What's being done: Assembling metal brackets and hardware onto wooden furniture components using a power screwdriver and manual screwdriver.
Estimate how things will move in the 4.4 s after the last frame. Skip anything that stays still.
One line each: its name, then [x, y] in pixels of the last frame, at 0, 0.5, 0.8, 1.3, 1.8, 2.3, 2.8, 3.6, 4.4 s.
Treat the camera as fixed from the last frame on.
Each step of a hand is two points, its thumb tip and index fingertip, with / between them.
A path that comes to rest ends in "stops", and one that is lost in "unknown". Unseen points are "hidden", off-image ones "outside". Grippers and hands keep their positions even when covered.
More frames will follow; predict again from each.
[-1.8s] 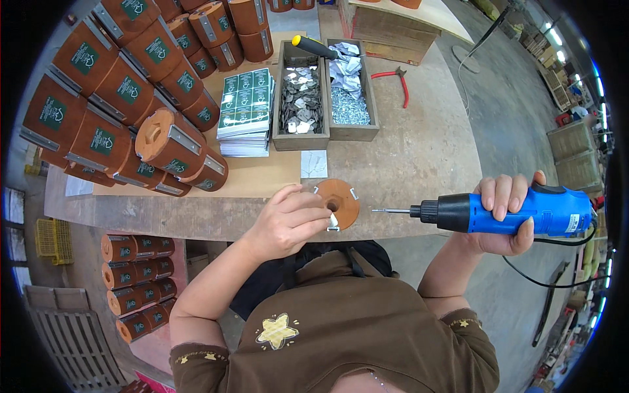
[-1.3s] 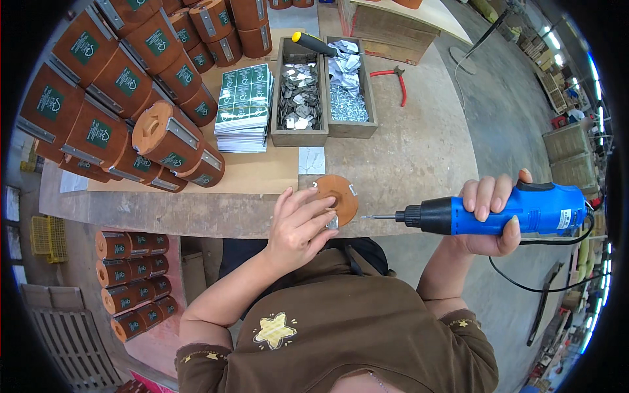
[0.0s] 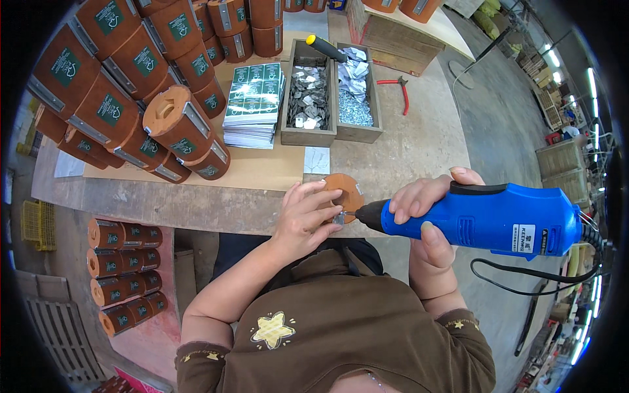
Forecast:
blue power screwdriver: [477, 217] [476, 223] [473, 218] [472, 200] [465, 190] [461, 188] [462, 193] [434, 183] [427, 177]
brown wooden cylinder leg: [341, 197] [341, 197] [342, 197] [344, 197] [343, 198] [344, 198] [342, 197] [325, 200] [315, 195]
small metal plate: [339, 217] [339, 217] [342, 218] [343, 219] [343, 220] [344, 221] [342, 220] [316, 218] hidden
right hand: [424, 228]/[461, 162] [400, 234]/[442, 165] [383, 235]/[416, 163] [389, 223]/[418, 155] [381, 214]/[404, 152] [376, 218]/[400, 157] [374, 219]/[397, 153] [439, 173]/[435, 167] [423, 171]/[421, 164]

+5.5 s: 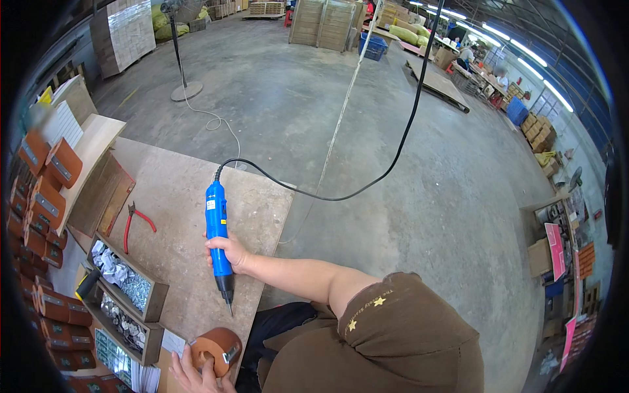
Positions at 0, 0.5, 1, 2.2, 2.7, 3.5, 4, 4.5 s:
blue power screwdriver: [218, 236] [221, 236] [223, 236] [226, 234] [225, 234] [202, 248] [206, 350] [209, 356]
brown wooden cylinder leg: [216, 352] [214, 359] [208, 364] [203, 364] stops
left hand: [224, 372]/[207, 359] [239, 382]/[214, 366] [230, 380]/[209, 374] [143, 290]/[144, 285] [139, 287]/[135, 287] [214, 392]/[207, 392] [266, 385]/[262, 381] [259, 387]/[260, 382]
right hand: [207, 243]/[205, 234] [210, 242]/[207, 234] [214, 242]/[210, 235] [217, 233]/[211, 226] [215, 233]/[210, 228] [191, 238]/[174, 227] [208, 360]/[150, 320] [198, 373]/[138, 332]

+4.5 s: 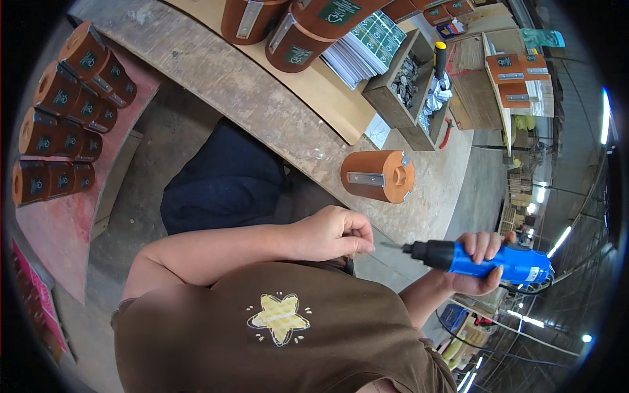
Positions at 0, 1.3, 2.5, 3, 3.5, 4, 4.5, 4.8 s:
blue power screwdriver: [482, 260] [510, 209] [509, 212] [508, 204] [513, 197] [521, 190] [521, 201] [511, 234]
brown wooden cylinder leg: [378, 177] [394, 181] [396, 181] [387, 179] stops
left hand: [367, 247]/[364, 245] [394, 181]/[400, 156] [396, 163]/[392, 159] [387, 152]/[382, 148] [388, 158]/[387, 151] [386, 158]/[384, 154] stops
right hand: [502, 270]/[518, 228] [513, 204]/[531, 179] [513, 207]/[528, 185] [505, 196]/[523, 174] [503, 189]/[522, 162] [499, 176]/[519, 151] [515, 197]/[530, 169] [517, 234]/[530, 216]

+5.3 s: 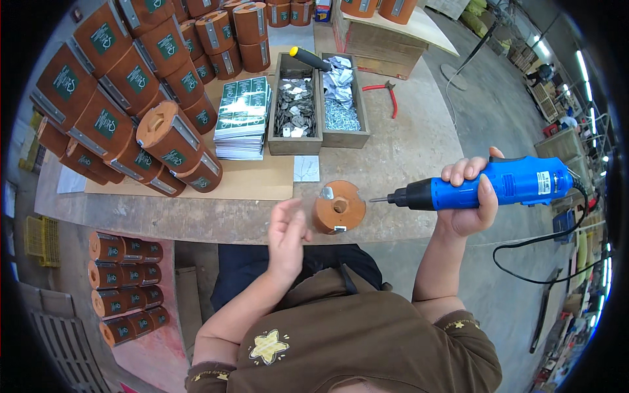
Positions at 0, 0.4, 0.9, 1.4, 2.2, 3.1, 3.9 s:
blue power screwdriver: [488, 186] [491, 200] [487, 206] [489, 208] [496, 219] [496, 216] [509, 220]
small silver screw: hidden [309, 219] [343, 229] [349, 229] [361, 236] [369, 231] [389, 210]
left hand: [302, 214]/[300, 199] [315, 223]/[320, 201] [342, 232]/[344, 225] [346, 232]/[345, 226] [363, 239]/[355, 235] [364, 235]/[366, 226] [293, 134]/[291, 129]
right hand: [489, 185]/[494, 144] [491, 204]/[497, 154] [491, 214]/[495, 153] [485, 225]/[497, 155] [488, 254]/[515, 176] [492, 247]/[522, 171] [521, 239]/[543, 174]

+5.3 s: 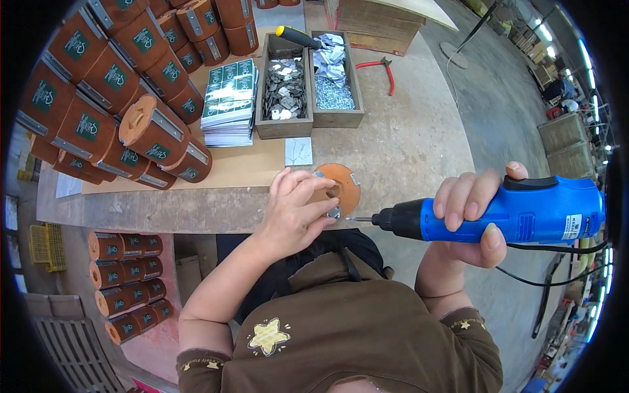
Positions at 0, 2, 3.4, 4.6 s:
blue power screwdriver: [496, 213] [463, 196] [408, 168] [464, 150]
right hand: [497, 238]/[519, 150] [422, 211]/[453, 124] [364, 205]/[388, 122] [464, 165]/[467, 110]

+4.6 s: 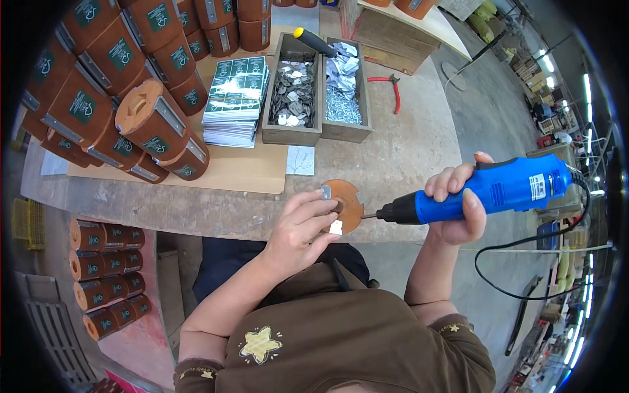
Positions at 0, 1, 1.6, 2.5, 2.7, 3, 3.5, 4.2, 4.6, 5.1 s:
blue power screwdriver: [482, 191] [404, 154] [409, 149] stops
black and yellow manual screwdriver: [314, 42] [314, 42] [318, 39] [366, 7] [398, 6] [454, 58] [447, 236] [434, 234] [400, 219] [410, 185]
right hand: [473, 200]/[482, 148] [396, 158]/[414, 149] [361, 62]/[367, 54] [355, 2]/outside outside [475, 40]/[468, 38] [445, 207]/[462, 190] [397, 239]/[421, 210] [450, 218]/[446, 182] [456, 221]/[446, 205]

